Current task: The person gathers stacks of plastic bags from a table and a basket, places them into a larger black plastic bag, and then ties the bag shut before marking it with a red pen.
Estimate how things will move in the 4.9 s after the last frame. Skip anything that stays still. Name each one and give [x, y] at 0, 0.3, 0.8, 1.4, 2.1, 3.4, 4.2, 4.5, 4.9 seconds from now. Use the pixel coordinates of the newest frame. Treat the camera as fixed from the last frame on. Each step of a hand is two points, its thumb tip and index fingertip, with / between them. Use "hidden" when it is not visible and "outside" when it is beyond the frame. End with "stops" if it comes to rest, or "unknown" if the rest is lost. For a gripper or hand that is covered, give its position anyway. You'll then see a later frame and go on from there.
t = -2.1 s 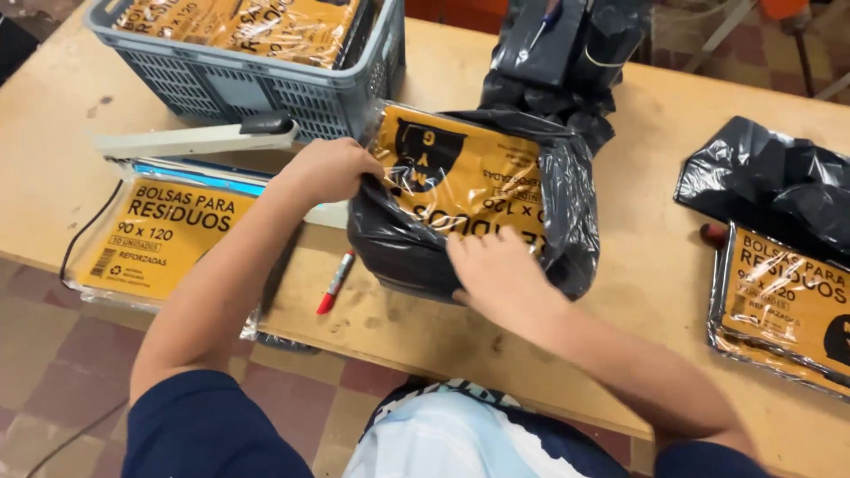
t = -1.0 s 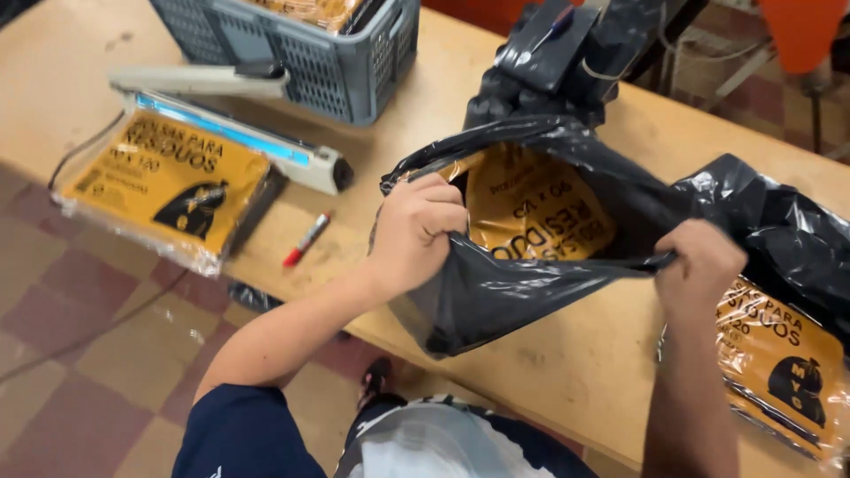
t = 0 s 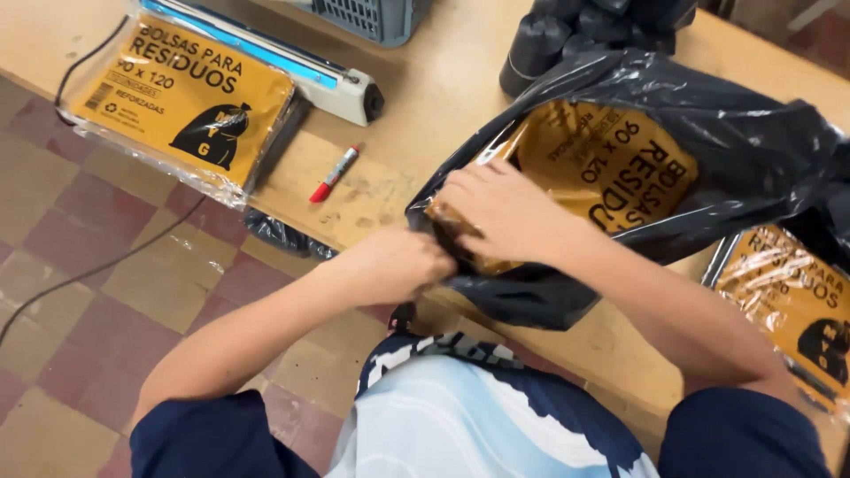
large black plastic bag: [618, 193] [614, 181] [569, 146] [609, 123] [532, 184] [559, 191] [549, 168] [565, 178] [608, 192]
stack of yellow trash bag packs: [578, 179] [592, 167] [585, 167] [588, 161] [597, 177] [575, 197] [559, 191] [555, 205] [570, 190]
left hand: [438, 277]/[435, 270] [493, 259]/[479, 251] [477, 262]/[463, 260] [498, 251]/[464, 245] [594, 2]/[596, 16] [635, 61]/[649, 85] [631, 179]/[634, 163] [627, 179]/[638, 153] [515, 243]/[502, 202]
right hand: [462, 240]/[451, 202] [467, 221]/[475, 209] [454, 199]/[464, 198] [467, 160]/[475, 160] [569, 84]/[577, 83] [634, 91]/[633, 93] [782, 101]/[816, 121] [795, 112]/[819, 123] [586, 320]/[584, 286]

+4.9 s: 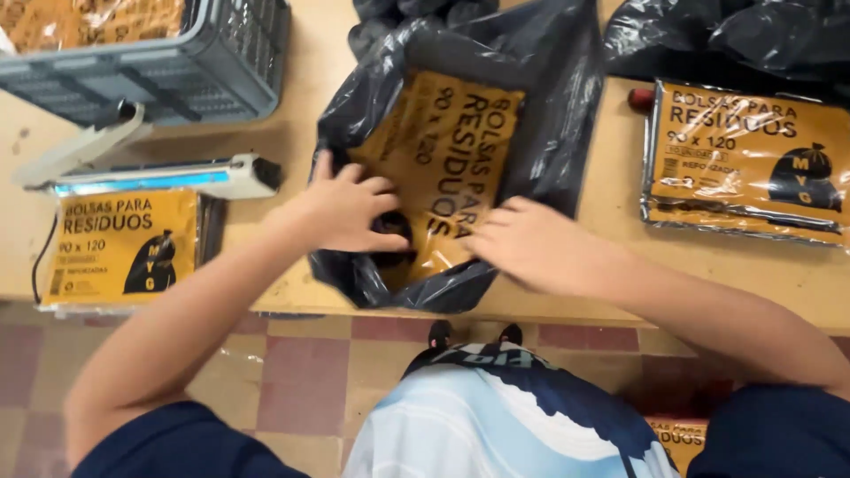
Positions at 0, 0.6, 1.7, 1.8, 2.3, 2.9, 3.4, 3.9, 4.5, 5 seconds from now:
large black plastic bag: [465, 159] [459, 203] [456, 195] [467, 195] [452, 193] [467, 191] [470, 198] [461, 200] [432, 199] [429, 203]
stack of yellow trash bag packs: [438, 173] [442, 155] hidden hidden hidden hidden hidden hidden hidden hidden
left hand: [406, 246]/[391, 211] [309, 208]/[327, 200] [209, 185]/[221, 174] [348, 159]/[313, 111] [444, 139]/[458, 126] [446, 139]/[452, 139] [457, 170]/[447, 170] [441, 148]/[451, 146] [431, 193]/[430, 176] [421, 212]/[442, 181]
right hand: [501, 284]/[482, 255] [613, 188]/[599, 212] [729, 115]/[691, 141] [693, 118]/[645, 127] [469, 200]/[471, 182] [478, 147]/[474, 136] [465, 169]/[488, 144] [453, 176]/[468, 165] [453, 182]/[439, 173] [637, 125]/[634, 110]

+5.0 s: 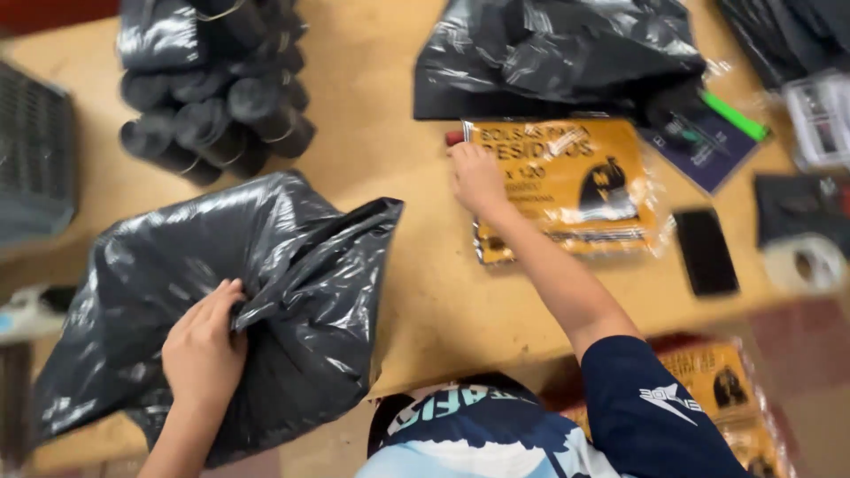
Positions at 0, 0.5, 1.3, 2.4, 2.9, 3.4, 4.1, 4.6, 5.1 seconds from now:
large black plastic bag: [232, 319] [250, 306] [226, 337] [246, 329] [257, 327] [258, 311] [249, 316] [264, 311] [267, 311]
red-handled screwdriver: [454, 137] [444, 132] [153, 151] [275, 444] outside [426, 227] [393, 194] [372, 185] [372, 185]
left hand: [227, 330]/[240, 292] [252, 317]/[247, 288] [209, 328]/[205, 292] [213, 290]/[205, 269] [225, 282]/[216, 265] [227, 284]/[225, 275] [244, 287]/[234, 277] [254, 287]/[249, 261] [257, 292]/[249, 275]
right hand: [457, 168]/[450, 154] [449, 127]/[454, 127] [114, 171]/[120, 148] outside outside [408, 264]/[423, 287] [397, 262]/[365, 196] [220, 326]/[184, 298] [306, 271]/[288, 245]

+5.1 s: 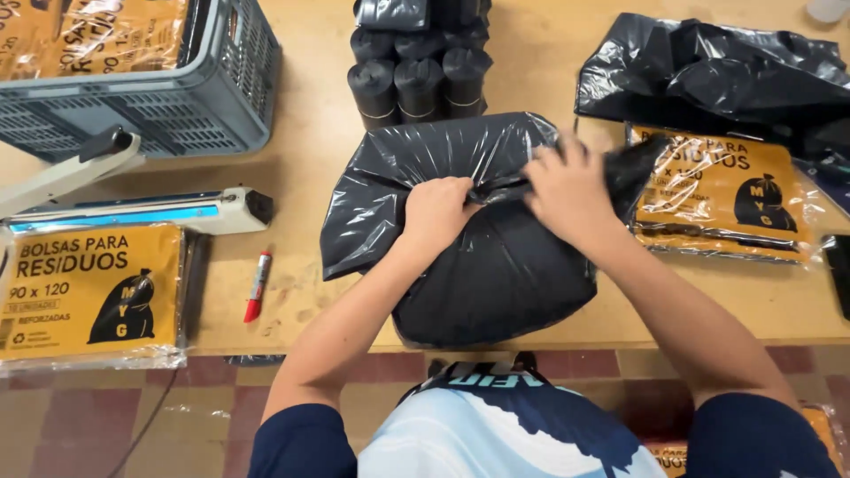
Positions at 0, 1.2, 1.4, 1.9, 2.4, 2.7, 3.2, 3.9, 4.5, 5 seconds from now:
large black plastic bag: [478, 228] [469, 235] [472, 237] [469, 239] [452, 236] [464, 232] [470, 227] [465, 235] stops
left hand: [473, 210]/[468, 195] [414, 228]/[407, 210] [371, 226]/[372, 213] [395, 258]/[376, 227] [301, 219]/[280, 202] [448, 244]/[446, 208] [440, 216]/[434, 218] [432, 223]/[412, 234] [447, 247]/[434, 214] [442, 243]/[426, 227]
right hand: [525, 197]/[526, 168] [471, 214]/[480, 196] [480, 203]/[481, 206] [471, 196]/[490, 214] [466, 200]/[486, 213] [464, 202]/[479, 210] [494, 212]/[507, 216] [484, 209]/[506, 225] [480, 209]/[497, 223] [496, 218]/[500, 215]

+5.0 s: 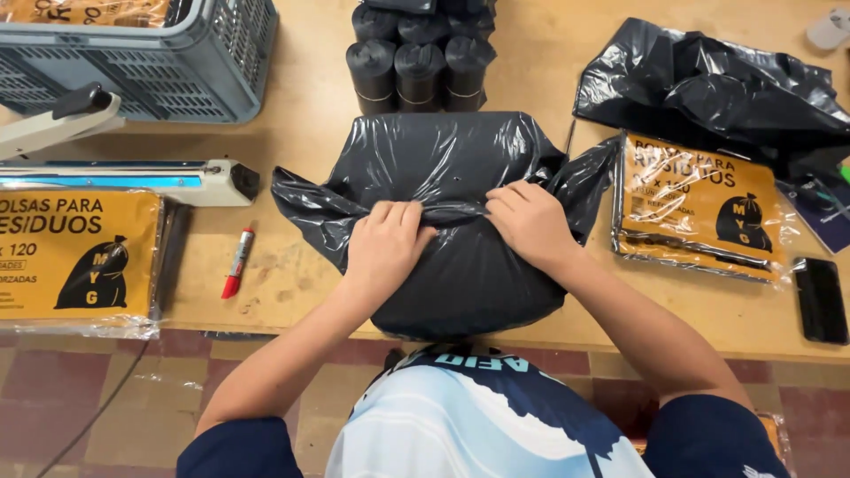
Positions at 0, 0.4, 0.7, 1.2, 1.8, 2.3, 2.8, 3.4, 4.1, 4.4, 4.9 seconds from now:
large black plastic bag: [452, 223] [455, 224] [455, 225] [453, 218] [447, 222] [453, 218] [450, 225] [450, 222] [446, 223] [440, 228] [429, 221]
left hand: [429, 230]/[414, 213] [416, 206]/[407, 217] [415, 205]/[402, 218] [414, 206]/[395, 229] [424, 218]/[413, 199] [412, 210]/[401, 213] [404, 220]/[379, 227] [396, 217]/[368, 201] [398, 221]/[353, 235] [380, 228]/[347, 241] [451, 280]/[439, 294]
right hand: [486, 210]/[490, 207] [488, 191]/[498, 201] [484, 194]/[501, 209] [482, 196]/[512, 214] [476, 195]/[505, 213] [498, 196]/[504, 198] [495, 197]/[516, 212] [493, 196]/[541, 166] [507, 221]/[545, 264] [510, 206]/[525, 226] [411, 131]/[426, 153]

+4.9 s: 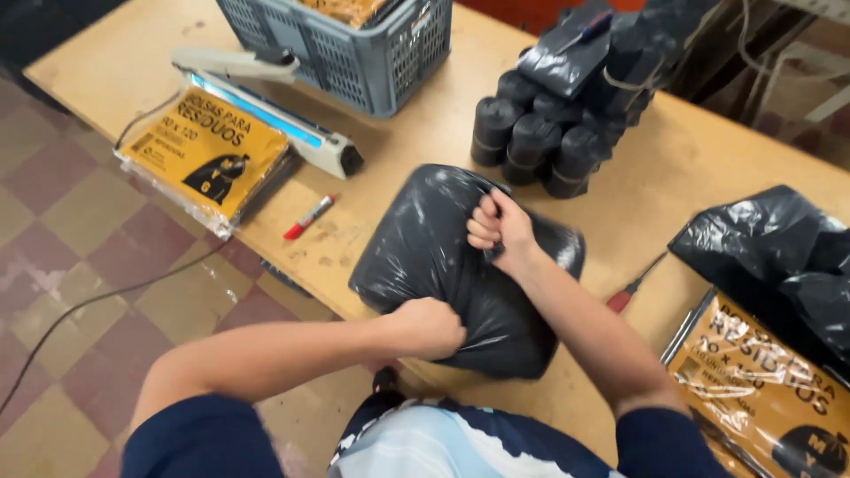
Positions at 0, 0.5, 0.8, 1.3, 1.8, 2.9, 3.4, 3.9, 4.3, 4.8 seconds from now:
large black plastic bag: [465, 272] [435, 271] [434, 272] [423, 264] [431, 262] [433, 274] [435, 271] [423, 266] [425, 250] [446, 242]
left hand: [455, 334]/[439, 339] [511, 305]/[482, 330] [467, 282]/[441, 274] [438, 239]/[432, 228] [439, 255]/[459, 251] [433, 272]/[443, 263] [425, 271]/[418, 258] [443, 267]/[423, 272] [441, 255]/[395, 248] [453, 234]/[432, 246]
right hand: [490, 190]/[492, 214] [396, 218]/[413, 232] [427, 211]/[429, 232] [445, 260]/[447, 265] [454, 266]/[449, 269] [450, 273]/[460, 275] [453, 268]/[454, 270] [436, 264]/[456, 291] [431, 251]/[458, 285] [466, 243]/[480, 248]

